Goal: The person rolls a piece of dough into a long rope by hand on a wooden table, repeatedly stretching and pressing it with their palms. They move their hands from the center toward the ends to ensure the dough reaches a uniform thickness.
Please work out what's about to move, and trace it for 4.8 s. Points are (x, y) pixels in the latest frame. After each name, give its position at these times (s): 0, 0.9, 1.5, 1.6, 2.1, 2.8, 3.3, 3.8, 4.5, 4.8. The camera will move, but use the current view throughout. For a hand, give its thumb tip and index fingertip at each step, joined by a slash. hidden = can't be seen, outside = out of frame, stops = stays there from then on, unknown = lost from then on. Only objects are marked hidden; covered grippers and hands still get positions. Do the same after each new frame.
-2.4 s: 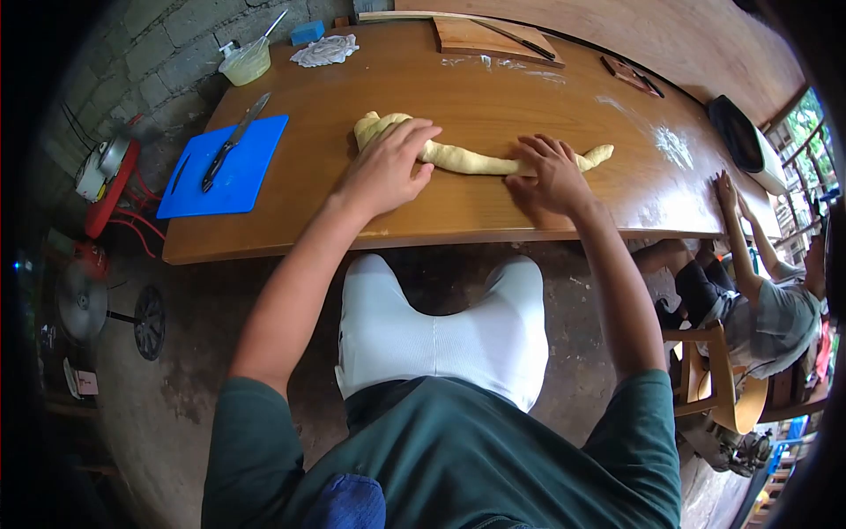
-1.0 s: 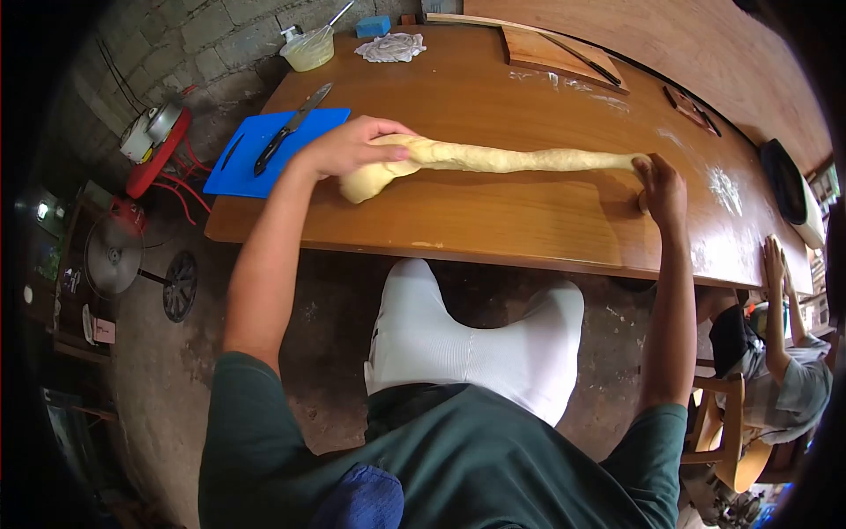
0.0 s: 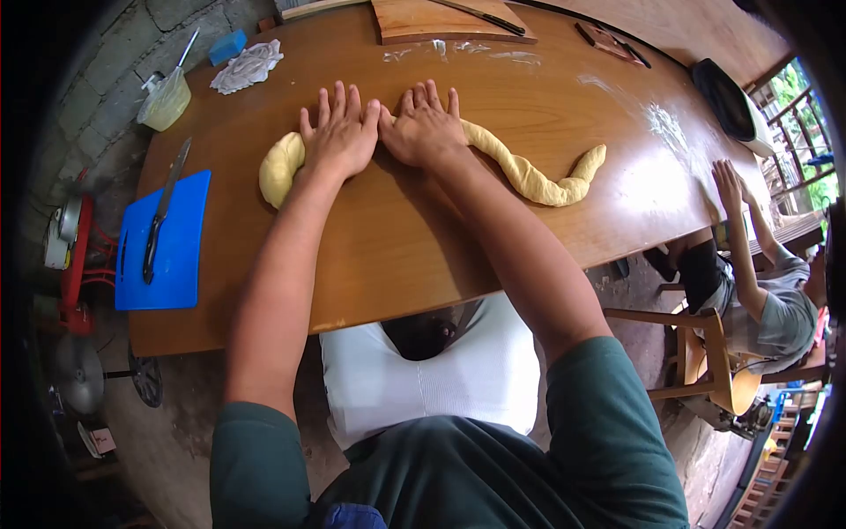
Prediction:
long yellow dough rope: (443, 135) (430, 123) (396, 165) (396, 188) (440, 195) (470, 216) (476, 162) (437, 134) (396, 188) (395, 231)
left hand: (377, 105)/(349, 86) (392, 79)/(372, 72) (374, 185)/(355, 155) (374, 227)/(355, 184) (365, 210)/(387, 162) (366, 257)/(364, 210) (353, 129)/(341, 101) (350, 92)/(345, 75) (351, 232)/(334, 181) (336, 260)/(328, 224)
right hand: (383, 109)/(412, 87) (387, 86)/(402, 70) (399, 177)/(420, 143) (410, 206)/(429, 190) (534, 229)/(534, 214) (390, 261)/(404, 203) (379, 144)/(410, 108) (386, 79)/(401, 62) (402, 201)/(424, 156) (423, 243)/(433, 203)

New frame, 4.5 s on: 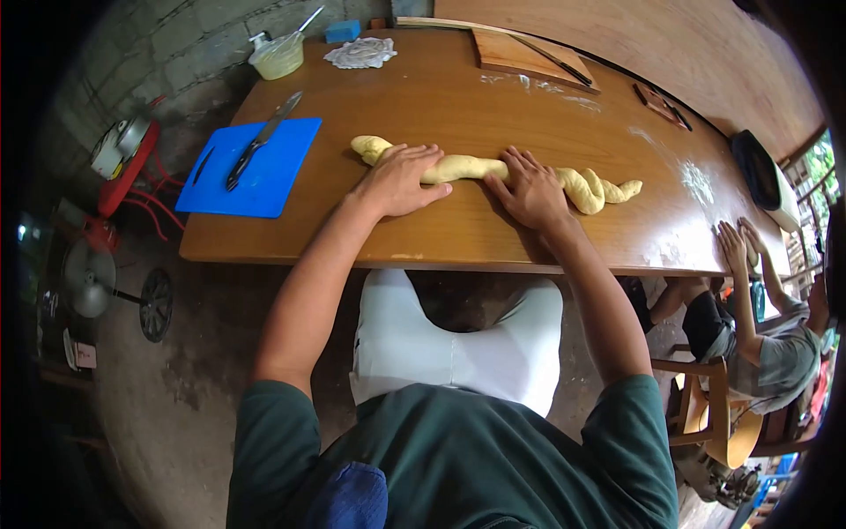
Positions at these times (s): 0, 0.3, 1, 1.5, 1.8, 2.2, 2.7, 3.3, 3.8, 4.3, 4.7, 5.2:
long yellow dough rope: (486, 168) (483, 194) (498, 172) (483, 138) (482, 141) (512, 161) (501, 187) (519, 176) (531, 166) (522, 135) (529, 138) (530, 162)
left hand: (447, 189)/(439, 151) (433, 203)/(431, 178) (463, 139)/(458, 112) (453, 82)/(443, 61) (445, 96)/(445, 89) (449, 153)/(431, 125) (407, 204)/(400, 185) (422, 173)/(433, 144) (445, 126)/(432, 105) (448, 59)/(436, 49) (446, 94)/(430, 72) (433, 182)/(437, 156)
right hand: (490, 177)/(509, 154) (502, 208)/(513, 184) (460, 149)/(488, 127) (459, 84)/(477, 76) (457, 91)/(466, 93) (454, 144)/(467, 127) (505, 190)/(525, 171) (537, 192)/(543, 164) (452, 120)/(489, 112) (465, 69)/(486, 68) (461, 84)/(474, 85) (459, 179)/(472, 169)

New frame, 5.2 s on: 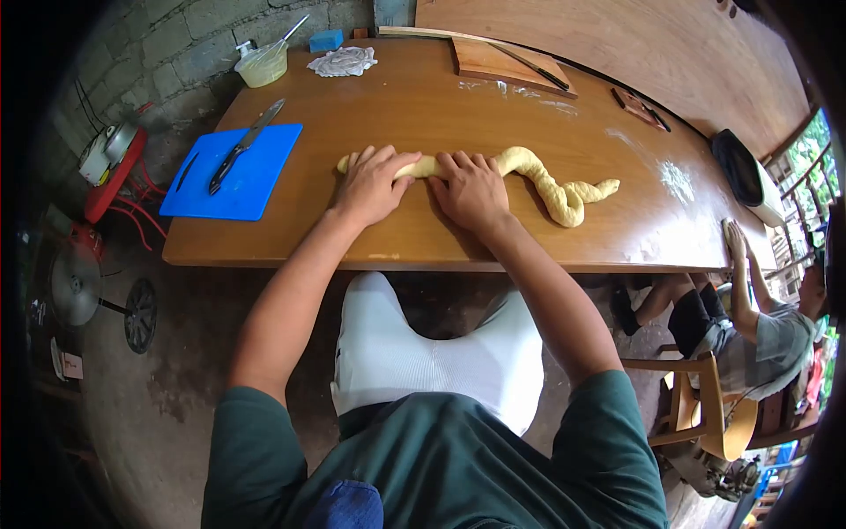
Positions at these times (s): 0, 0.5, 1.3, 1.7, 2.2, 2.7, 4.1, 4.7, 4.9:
long yellow dough rope: (505, 161) (494, 196) (463, 124) (500, 136) (510, 177) (457, 172) (457, 139) (445, 176) (436, 148)
left hand: (409, 184)/(413, 158) (404, 203)/(411, 170) (424, 71)/(415, 59) (422, 99)/(414, 80) (389, 178)/(393, 157) (432, 194)/(435, 167) (453, 113)/(427, 94) (406, 206)/(404, 168) (402, 145)/(395, 120)
right hand: (434, 179)/(448, 170) (432, 213)/(439, 178) (432, 73)/(445, 76) (435, 94)/(445, 94) (448, 191)/(456, 171) (431, 219)/(451, 178) (446, 118)/(466, 108) (437, 226)/(455, 182) (415, 155)/(455, 130)

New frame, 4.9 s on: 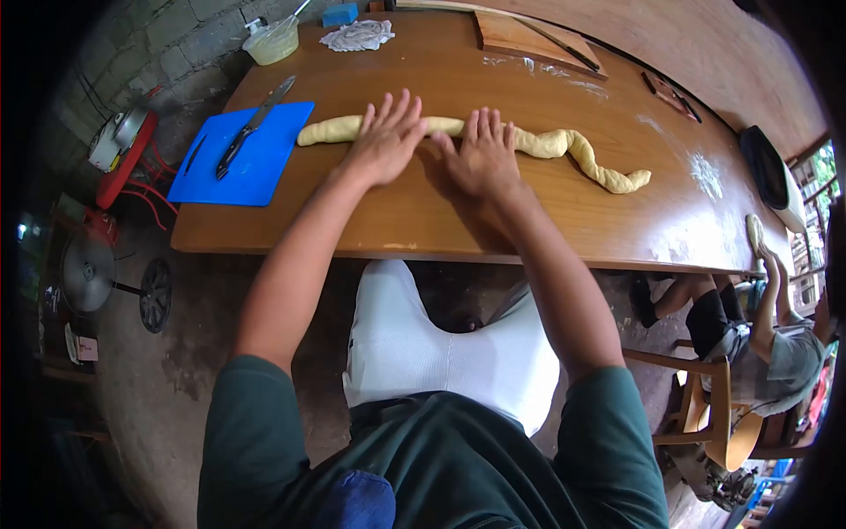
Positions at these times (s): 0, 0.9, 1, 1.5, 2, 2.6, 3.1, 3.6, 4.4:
long yellow dough rope: (459, 128) (478, 97) (471, 102) (475, 153) (507, 180) (509, 151) (525, 134) (522, 106) (529, 152)
left hand: (421, 126)/(413, 98) (418, 50)/(408, 43) (418, 63)/(409, 48) (409, 152)/(402, 125) (384, 159)/(371, 149) (351, 139)/(354, 112) (547, 128)/(533, 112) (536, 65)/(524, 49) (525, 173)/(518, 127)
right hand: (436, 137)/(479, 110) (462, 51)/(477, 57) (461, 60)/(479, 64) (499, 159)/(501, 137) (612, 204)/(626, 191) (636, 185)/(645, 186) (539, 132)/(567, 123) (537, 69)/(554, 66) (545, 190)/(560, 156)

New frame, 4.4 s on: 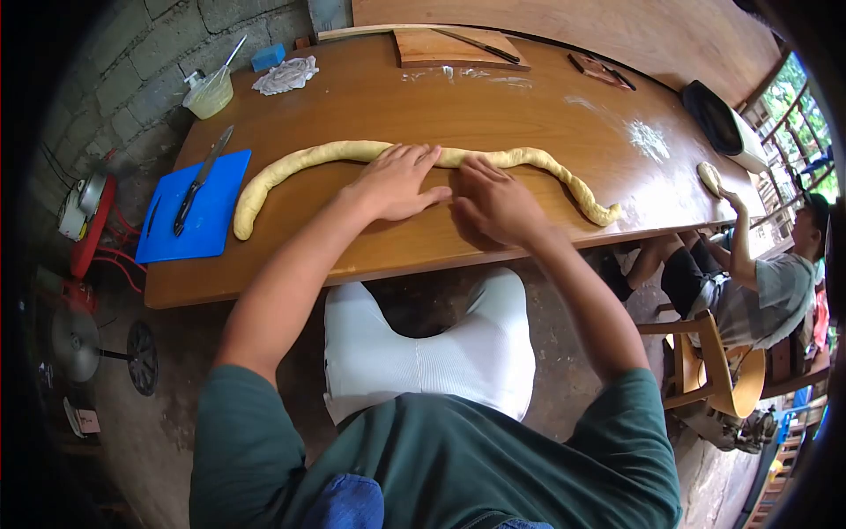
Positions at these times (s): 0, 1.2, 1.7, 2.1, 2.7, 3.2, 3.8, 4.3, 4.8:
long yellow dough rope: (447, 157) (403, 151) (432, 146) (433, 132) (418, 140) (438, 154) (407, 179) (446, 163) (420, 128)
left hand: (445, 178)/(434, 136) (477, 169)/(486, 137) (575, 136)/(553, 115) (551, 91)/(540, 78) (563, 157)/(546, 124) (375, 173)/(375, 138) (366, 197)/(358, 185) (451, 183)/(437, 148) (410, 91)/(391, 76)
right hand: (468, 190)/(479, 154) (585, 181)/(597, 165) (571, 132)/(588, 127) (580, 97)/(589, 98) (573, 147)/(579, 141) (635, 177)/(634, 165) (508, 170)/(510, 157) (485, 182)/(506, 153) (480, 88)/(502, 82)

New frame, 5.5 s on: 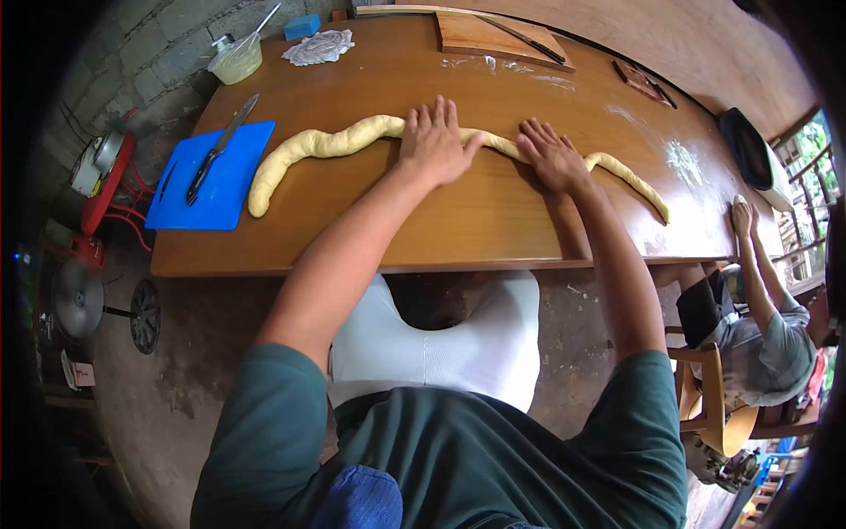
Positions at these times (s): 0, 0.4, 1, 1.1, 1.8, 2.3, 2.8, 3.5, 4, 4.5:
long yellow dough rope: (456, 135) (439, 162) (466, 171) (464, 164) (448, 110) (453, 120) (437, 167) (451, 171) (443, 124) (435, 108)
left hand: (473, 134)/(448, 100) (374, 164)/(376, 128) (443, 194)/(445, 143) (464, 206)/(452, 156) (432, 63)/(418, 52) (432, 97)/(404, 72) (358, 168)/(354, 138) (435, 211)/(429, 168) (429, 99)/(406, 88) (432, 62)/(420, 53)
right hand: (518, 143)/(528, 121) (466, 183)/(484, 156) (507, 176)/(521, 150) (470, 187)/(497, 155) (475, 63)/(497, 61) (478, 93)/(501, 89) (464, 181)/(488, 162) (436, 207)/(446, 167) (429, 99)/(463, 87) (432, 61)/(442, 59)

